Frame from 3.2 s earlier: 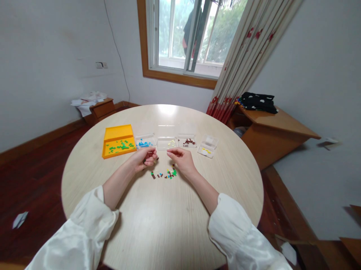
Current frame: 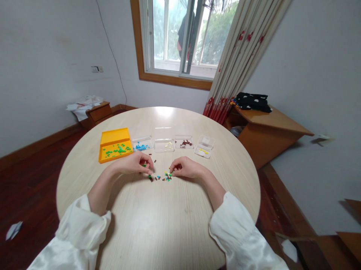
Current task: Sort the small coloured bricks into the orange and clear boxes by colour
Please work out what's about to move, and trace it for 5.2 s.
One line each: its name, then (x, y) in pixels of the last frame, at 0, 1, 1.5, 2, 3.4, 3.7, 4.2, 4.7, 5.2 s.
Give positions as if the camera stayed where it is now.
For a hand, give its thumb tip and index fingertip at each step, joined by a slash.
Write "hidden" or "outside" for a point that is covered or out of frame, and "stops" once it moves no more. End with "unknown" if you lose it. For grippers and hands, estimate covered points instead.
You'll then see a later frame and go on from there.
bright green brick: (170, 174) (171, 167) (174, 154) (165, 158) hidden hidden hidden hidden hidden
small green brick: (149, 176) (155, 167) (156, 157) hidden hidden hidden hidden hidden hidden
tiny green brick: hidden hidden (171, 168) (171, 168) (172, 167) (172, 166) (173, 155) (164, 159) (146, 144)
left hand: (152, 174)/(152, 171) (154, 169)/(153, 169) (159, 161)/(156, 157) (164, 159)/(166, 158) (116, 145)/(117, 143) (119, 145)/(114, 138) (146, 146)/(146, 147) (166, 161)/(165, 160) (148, 144)/(146, 144)
right hand: (172, 175)/(170, 176) (172, 166)/(171, 169) (172, 151)/(173, 153) (164, 157)/(168, 158) (173, 169)/(173, 169) (174, 169)/(173, 169) (173, 156)/(170, 156) (166, 160)/(163, 160) (164, 166)/(161, 164)

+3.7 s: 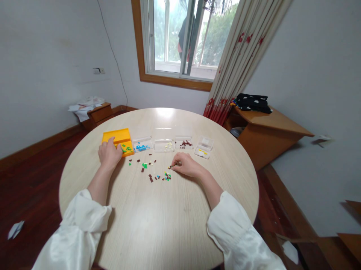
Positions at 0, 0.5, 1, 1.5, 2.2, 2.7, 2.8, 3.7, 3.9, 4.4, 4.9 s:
tiny green brick: (171, 166) (172, 155) (163, 158) (146, 144) (117, 142) (117, 146) hidden hidden hidden hidden hidden
left hand: (120, 145)/(115, 138) (146, 146)/(146, 147) (166, 160)/(165, 160) (148, 144)/(145, 144) (118, 142)/(117, 143) (116, 146)/(117, 145) (116, 145)/(117, 145) (146, 161)/(145, 162) (145, 164)/(146, 167) (144, 166)/(145, 169) (147, 163)/(147, 166)
right hand: (173, 168)/(172, 168) (172, 156)/(170, 155) (165, 160)/(162, 159) (163, 166)/(160, 163) (170, 174)/(163, 175) stops

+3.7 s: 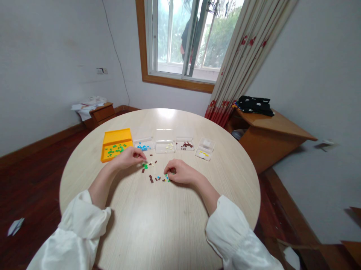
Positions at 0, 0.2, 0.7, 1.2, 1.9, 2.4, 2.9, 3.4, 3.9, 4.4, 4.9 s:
flat green brick: (145, 165) (145, 165) (146, 166) (148, 164) (160, 163) (146, 151) (144, 157) (158, 161) (162, 167) (133, 141) (116, 142)
left hand: (147, 162)/(146, 163) (146, 165)/(147, 167) (145, 167)/(146, 169) (149, 164)/(148, 166) (161, 164)/(158, 168) (149, 150)/(140, 157) (144, 158)/(145, 160) (160, 161)/(158, 164) (167, 167)/(158, 175) (134, 140)/(134, 144) (116, 142)/(117, 141)
right hand: (171, 175)/(164, 176) (171, 175)/(164, 176) (171, 175)/(164, 176) (170, 174)/(164, 176) (160, 166)/(157, 163) (168, 158)/(169, 165) (168, 156)/(172, 166) (166, 157)/(169, 165) (161, 171)/(165, 172) (177, 159)/(174, 160) (174, 169)/(170, 169)

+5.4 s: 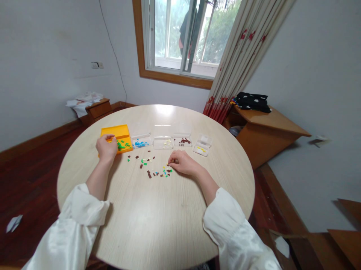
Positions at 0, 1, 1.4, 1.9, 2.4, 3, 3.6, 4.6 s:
long brown brick piece: (149, 174) (149, 174) (149, 173) (155, 151) (160, 154) (162, 154) (162, 154) (159, 151)
left hand: (114, 138)/(115, 137) (149, 168)/(150, 168) (150, 176)/(152, 177) (158, 150)/(155, 153) (162, 153)/(161, 155) (163, 154)/(161, 157) (163, 155)/(162, 157) (161, 151)/(161, 154)
right hand: (171, 164)/(169, 166) (173, 151)/(171, 152) (174, 150)/(171, 150) (171, 150)/(167, 151) (164, 153)/(163, 152) (163, 154)/(161, 153) (163, 155)/(161, 155) (165, 154)/(162, 149)

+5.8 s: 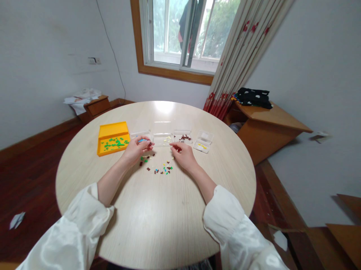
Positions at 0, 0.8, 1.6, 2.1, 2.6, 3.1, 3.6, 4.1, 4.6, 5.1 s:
long brown brick piece: (152, 145) (161, 152) (162, 152) hidden hidden hidden hidden hidden hidden hidden
small brown brick: hidden hidden hidden (166, 148) (179, 141) (182, 138) hidden hidden hidden hidden
small brown brick: hidden hidden hidden (157, 146) (152, 142) (155, 145) (159, 148) (169, 146) (182, 137) hidden
left hand: (152, 142)/(149, 141) (163, 153)/(159, 151) (164, 155)/(162, 155) (157, 145)/(157, 148) (155, 140)/(146, 150) (158, 144)/(155, 147) (159, 149)/(159, 148) (161, 149)/(159, 151) stops
right hand: (172, 148)/(168, 146) (160, 156)/(156, 152) (163, 152)/(160, 154) (166, 149)/(164, 149) (176, 141)/(178, 142) (183, 138)/(185, 136) (167, 147)/(166, 142) (169, 144)/(169, 147) (184, 136)/(185, 133) (170, 157)/(168, 156)

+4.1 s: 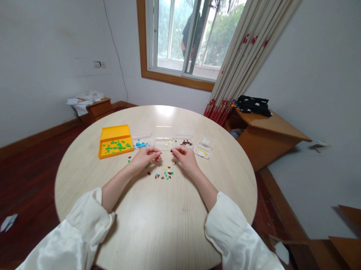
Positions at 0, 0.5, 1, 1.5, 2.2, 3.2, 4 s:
small brown brick: (171, 151) (184, 142) hidden hidden hidden hidden hidden
tiny brown brick: (175, 163) (175, 163) (175, 163) (175, 163) (175, 163) (174, 165) (179, 152)
left hand: (163, 153)/(161, 156) (162, 153)/(160, 155) (162, 153)/(159, 155) (161, 153)/(159, 155) (157, 148)/(155, 151) (148, 144)/(141, 153) (154, 158)/(154, 161)
right hand: (171, 149)/(171, 152) (186, 141)/(187, 139) (172, 162)/(170, 161) (174, 159)/(173, 162) (177, 153)/(176, 154) (175, 165)/(174, 166) (179, 154)/(179, 152)

